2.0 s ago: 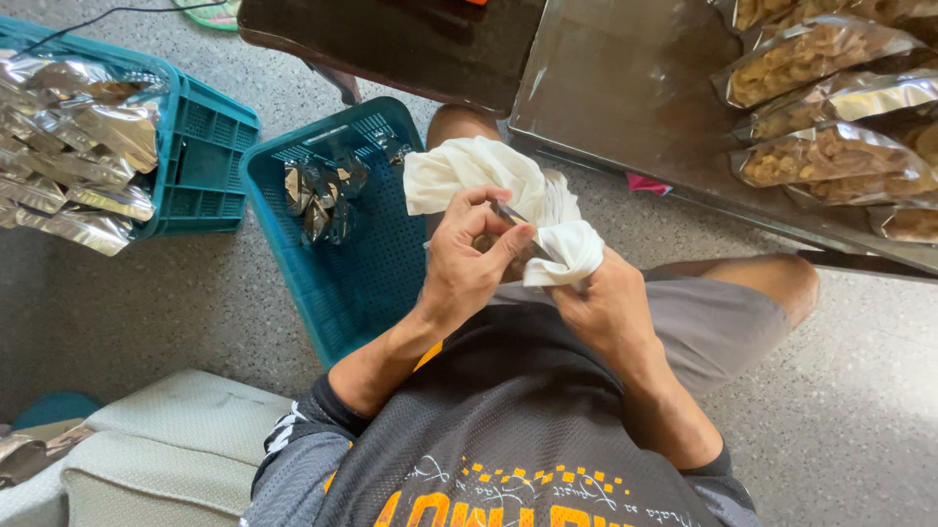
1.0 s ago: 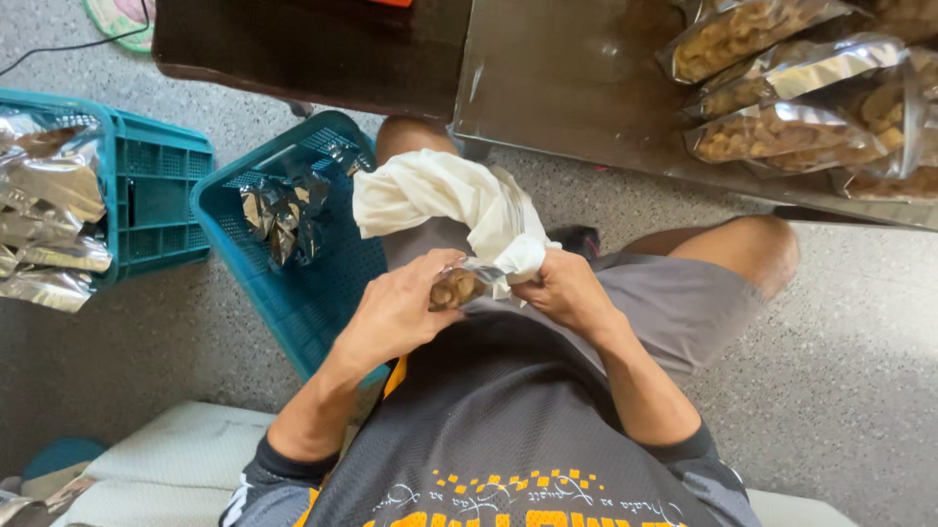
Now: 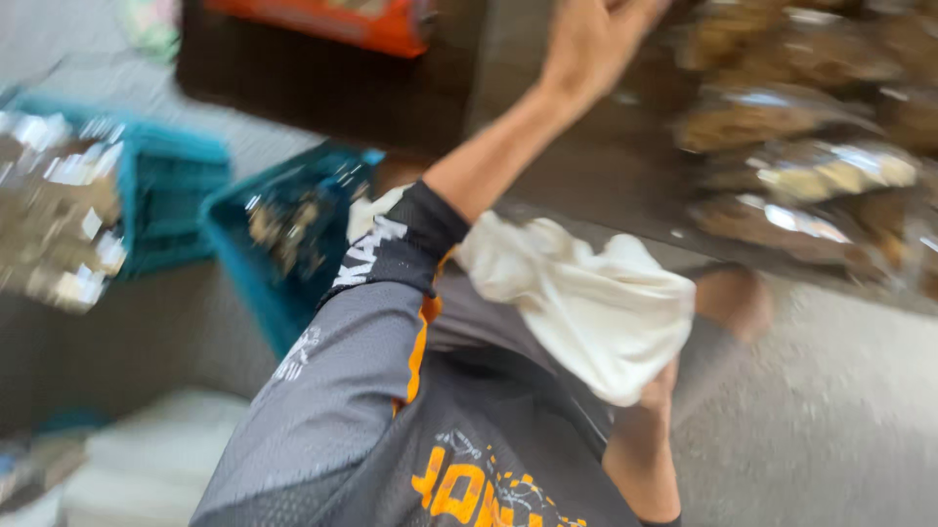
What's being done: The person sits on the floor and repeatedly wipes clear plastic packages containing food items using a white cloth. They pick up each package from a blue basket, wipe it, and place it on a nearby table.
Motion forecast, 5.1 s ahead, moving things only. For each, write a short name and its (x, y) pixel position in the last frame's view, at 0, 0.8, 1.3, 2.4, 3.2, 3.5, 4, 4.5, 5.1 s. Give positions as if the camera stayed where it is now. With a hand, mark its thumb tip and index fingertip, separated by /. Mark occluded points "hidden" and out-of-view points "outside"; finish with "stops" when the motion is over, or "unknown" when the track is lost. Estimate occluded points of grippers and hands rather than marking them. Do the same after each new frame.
white cloth: (579, 300) (411, 271) (389, 281) (443, 260) (432, 254) (424, 259) (434, 259) (409, 256) (396, 262)
clear foil snack pouch: hidden (259, 234) (262, 372) (337, 304) (421, 333) (443, 337) (435, 332) (431, 322) (440, 328)
right hand: (616, 329)/(625, 281) (442, 379)/(435, 296) (328, 362)/(289, 324) (432, 335)/(412, 309) (490, 314)/(489, 293) (457, 310)/(454, 290) (494, 323)/(472, 305) (484, 328)/(480, 305) (472, 343)/(462, 320)

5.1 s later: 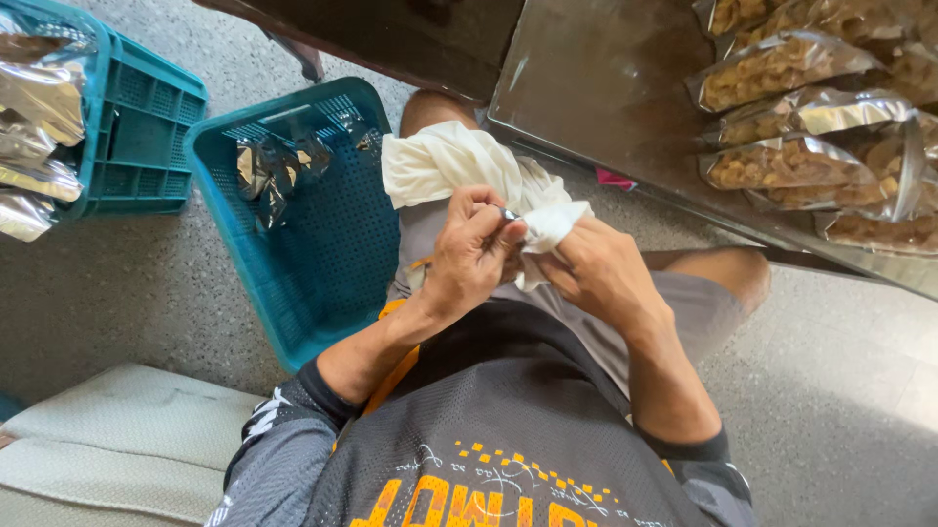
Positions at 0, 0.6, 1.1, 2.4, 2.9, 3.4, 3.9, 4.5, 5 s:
white cloth: (476, 173) (486, 178) (484, 181) (619, 265) (583, 264) (489, 243) (467, 232) (443, 240) (490, 258)
clear foil snack pouch: (506, 246) (521, 249) (528, 246) outside hidden hidden hidden hidden outside
clear foil snack pouch: hidden hidden hidden hidden (349, 115) (359, 133) (367, 156) (446, 209) (487, 227)
left hand: (520, 229)/(505, 234) (530, 232)/(515, 236) (526, 231)/(511, 237) (682, 7)/outside (516, 284)/(523, 287) (377, 142)/(355, 155) (337, 205)/(349, 205) (407, 288)/(414, 285) (370, 269)/(380, 160)
right hand: (539, 260)/(535, 236) (557, 274)/(556, 248) (549, 243)/(548, 235) (611, 333)/(633, 266) (588, 273)/(590, 211) (531, 240)/(528, 199) (460, 272)/(439, 196) (417, 275)/(419, 239) (468, 300)/(465, 220)

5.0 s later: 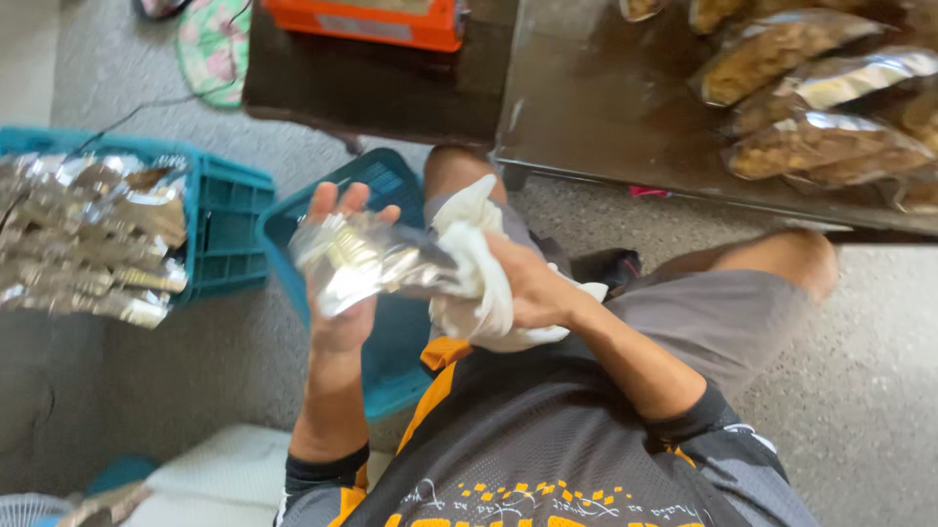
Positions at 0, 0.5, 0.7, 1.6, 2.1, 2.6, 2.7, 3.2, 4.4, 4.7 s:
white cloth: (481, 278) (472, 273) (516, 285) (535, 277) (526, 273) (539, 279) (539, 282) (529, 285) (537, 271) (547, 272)
clear foil snack pouch: (374, 261) (466, 265) (480, 265) (496, 238) (472, 247) (498, 249) (495, 257) (493, 245) (511, 252) (513, 256)
left hand: (342, 308)/(347, 218) (475, 295)/(448, 243) (493, 285)/(464, 240) (497, 234)/(490, 208) (510, 242)/(499, 226) (528, 262)/(518, 251) (528, 269)/(518, 252) (524, 260)/(512, 236) (524, 261)/(518, 253) (526, 262)/(515, 261)
right hand: (467, 320)/(452, 248) (493, 285)/(492, 245) (507, 277)/(510, 240) (546, 286)/(548, 250) (545, 271)/(544, 242) (567, 279)/(567, 259) (565, 282)/(554, 257) (535, 291)/(536, 250) (557, 256)/(556, 232) (561, 246)/(552, 220)

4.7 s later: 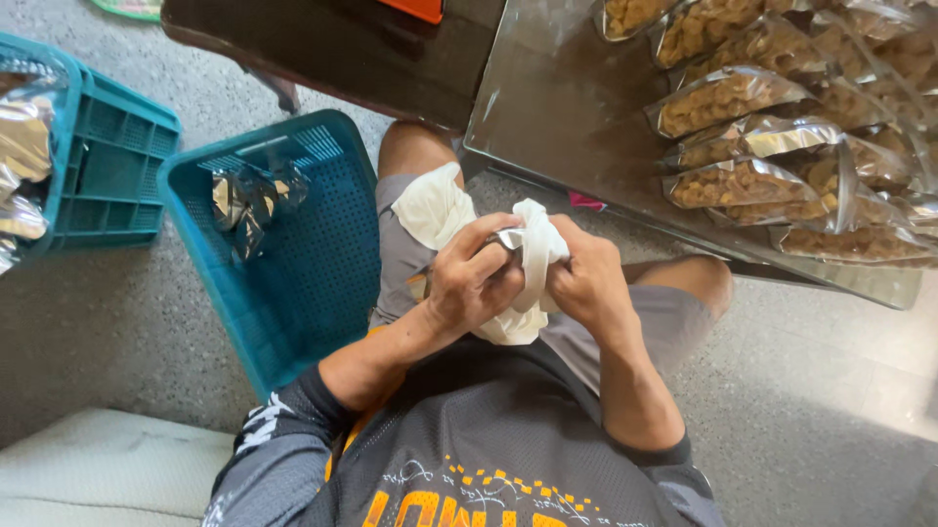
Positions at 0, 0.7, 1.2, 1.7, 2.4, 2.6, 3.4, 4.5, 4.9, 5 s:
white cloth: (525, 271) (567, 273) (571, 270) (520, 264) (457, 246) (475, 246) (459, 216) (482, 275) (473, 279) (494, 267)
clear foil snack pouch: (501, 249) (563, 109) (669, 65) stops
clear foil snack pouch: hidden hidden hidden hidden hidden (264, 149) (401, 198) (484, 212) (447, 225) (449, 213)
left hand: (515, 258)/(506, 256) (559, 161)/(554, 108) (673, 105)/(645, 58) (485, 300)/(499, 259) (400, 262)/(412, 257) (289, 152)/(286, 160) (387, 240)/(398, 235) (443, 251)/(449, 232) (484, 241)/(449, 186) (480, 247)/(438, 200)
right hand: (544, 248)/(539, 221) (616, 258)/(631, 235) (621, 263)/(619, 244) (563, 209)/(544, 179) (504, 210)/(480, 178) (532, 217)/(510, 181) (440, 270)/(460, 189) (480, 273)/(500, 212) (485, 282)/(479, 246) (503, 268)/(504, 233)

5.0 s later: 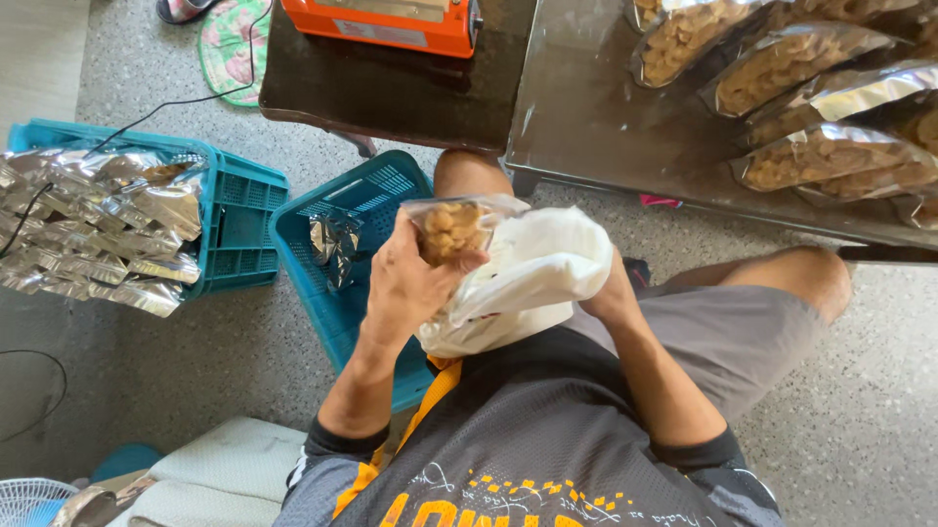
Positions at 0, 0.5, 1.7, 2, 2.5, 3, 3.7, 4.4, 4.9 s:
white cloth: (525, 275) (541, 274) (557, 277) (561, 262) (560, 262) (559, 270) (603, 270) (518, 297) (537, 276)
clear foil snack pouch: (454, 231) (500, 255) (530, 219) (526, 230) (535, 223) (543, 243) (727, 84) (731, 96) (731, 96)
left hand: (486, 259)/(445, 222) (516, 276)/(489, 229) (561, 227)/(550, 231) (569, 247)/(558, 242) (562, 242)/(551, 244) (506, 275)/(497, 227) (686, 126)/(670, 71) (451, 277)/(454, 274) (316, 266)/(312, 269)
right hand: (533, 276)/(530, 241) (537, 266)/(537, 236) (564, 283)/(574, 239) (572, 266)/(580, 239) (563, 257)/(569, 224) (580, 261)/(582, 226) (673, 238)/(640, 224) (577, 252)/(566, 223) (532, 265)/(536, 221)

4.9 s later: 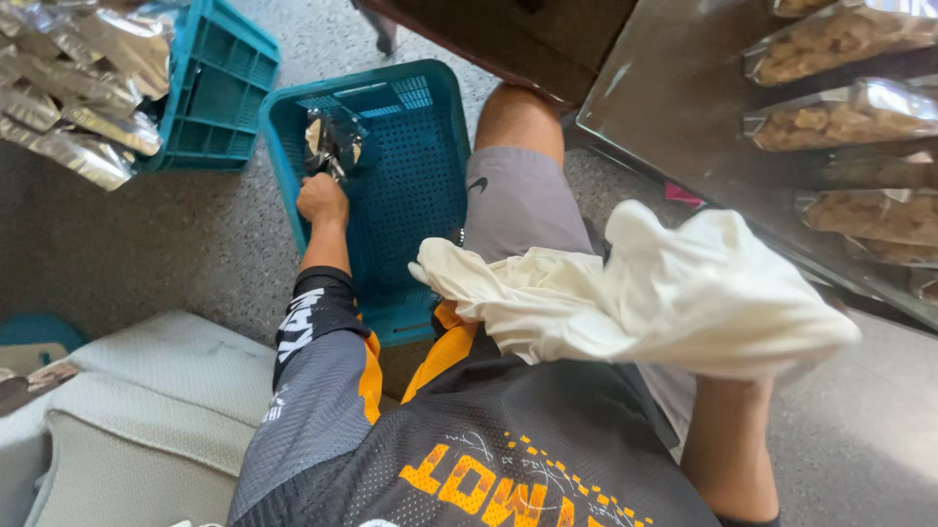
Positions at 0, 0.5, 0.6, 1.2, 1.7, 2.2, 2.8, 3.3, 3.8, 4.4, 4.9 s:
white cloth: (660, 300) (601, 266) (612, 263) (700, 260) (649, 314) (643, 298) (637, 295) (621, 290) (636, 294) (633, 302) (636, 306)
clear foil snack pouch: (325, 161) (636, 240) (678, 343) (786, 335) (739, 303) (721, 294) (712, 308) (757, 294) (754, 304) (749, 301) (749, 298)
left hand: (334, 175)/(327, 177) (523, 259)/(547, 231) (583, 291)/(618, 260) (613, 308)/(621, 301) (643, 293)/(639, 214) (637, 295)/(642, 228) (663, 242)/(664, 231) (668, 224)/(659, 210) (680, 244)/(663, 245) (691, 255)/(670, 248) (689, 259)/(671, 251)
right hand: (654, 284)/(684, 241) (569, 293)/(582, 254) (576, 285)/(607, 237) (627, 283)/(676, 231) (639, 328)/(643, 288) (653, 281)/(651, 265) (658, 286)/(659, 267) (659, 296)/(650, 277) (652, 312)/(653, 290) (643, 327)/(649, 292) (656, 304)/(653, 282)

